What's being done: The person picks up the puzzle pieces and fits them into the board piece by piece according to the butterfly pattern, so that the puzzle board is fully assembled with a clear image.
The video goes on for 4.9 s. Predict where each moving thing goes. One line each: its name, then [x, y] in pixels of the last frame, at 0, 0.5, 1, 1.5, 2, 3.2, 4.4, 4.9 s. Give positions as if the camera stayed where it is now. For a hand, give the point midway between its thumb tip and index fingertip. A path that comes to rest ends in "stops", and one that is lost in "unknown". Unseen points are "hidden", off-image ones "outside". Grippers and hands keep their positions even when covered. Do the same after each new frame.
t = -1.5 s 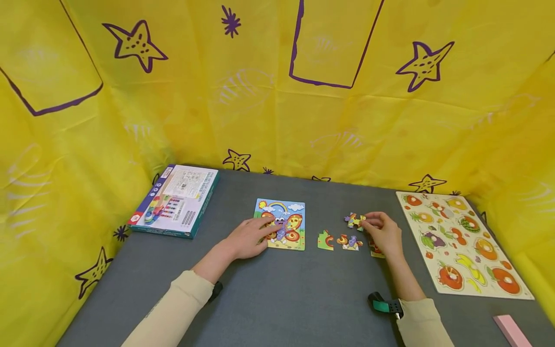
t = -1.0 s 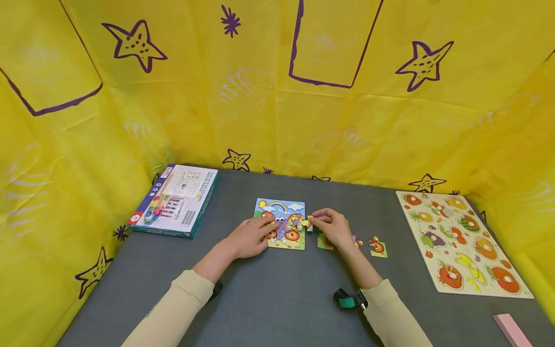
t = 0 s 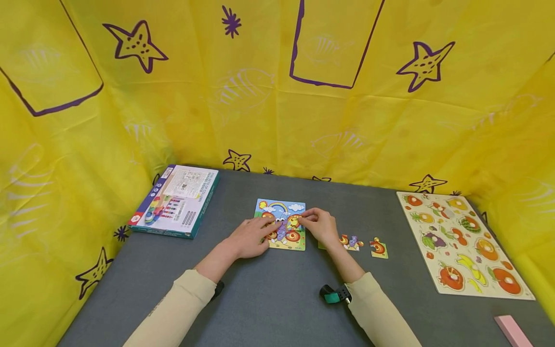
green corner puzzle piece: [321, 246] [321, 246] [321, 246] [321, 246] [321, 246] [324, 241] [261, 233] [261, 234]
left hand: [272, 232] [273, 232] [273, 232] [275, 233] [271, 232] [251, 234] [252, 235] [253, 238]
right hand: [297, 219] [297, 220] [296, 222] [296, 227] [315, 225] [326, 245] [265, 237] [263, 238]

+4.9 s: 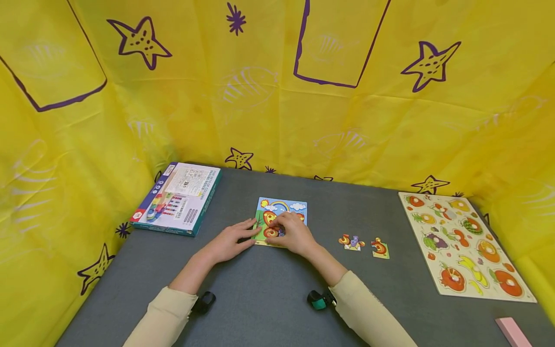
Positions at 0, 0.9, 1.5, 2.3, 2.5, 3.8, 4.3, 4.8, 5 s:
purple butterfly body puzzle piece: [351, 242] [351, 242] [351, 242] [351, 242] [351, 242] [352, 241] [325, 234] [286, 234] [281, 234]
right hand: [264, 237] [263, 236] [264, 234] [291, 231] [312, 230] [355, 245] [328, 238] [295, 240] [286, 239]

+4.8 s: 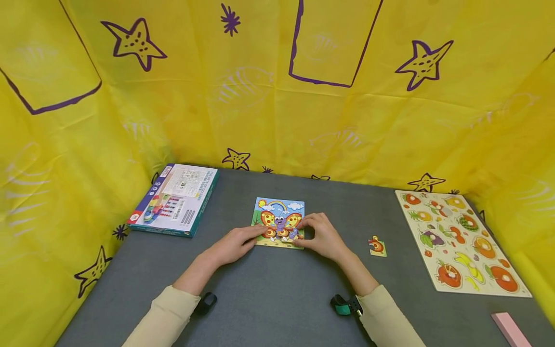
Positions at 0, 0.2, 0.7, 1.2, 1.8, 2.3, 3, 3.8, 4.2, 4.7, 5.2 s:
left hand: [259, 237] [259, 236] [259, 238] [259, 239] [259, 240] [259, 240] [267, 241] stops
right hand: [293, 239] [284, 238] [278, 237] [278, 238] [278, 236] [278, 230] [278, 238] [324, 234] [362, 240] [379, 250] [372, 250]

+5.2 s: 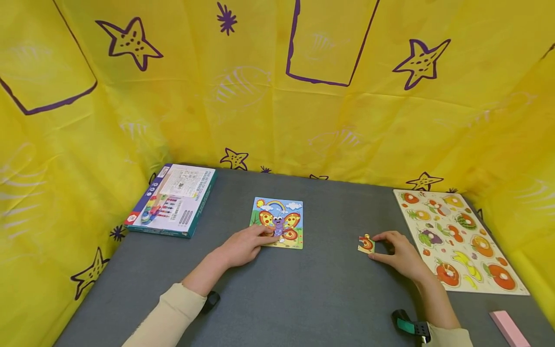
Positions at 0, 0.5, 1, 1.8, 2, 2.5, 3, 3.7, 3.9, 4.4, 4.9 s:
orange wing corner puzzle piece: [367, 244] [365, 243] [344, 239] [293, 235] stops
right hand: [370, 249] [369, 249] [347, 245] [299, 240] [293, 240] [291, 240] [292, 240] [294, 239] [294, 238] [292, 231] [290, 231]

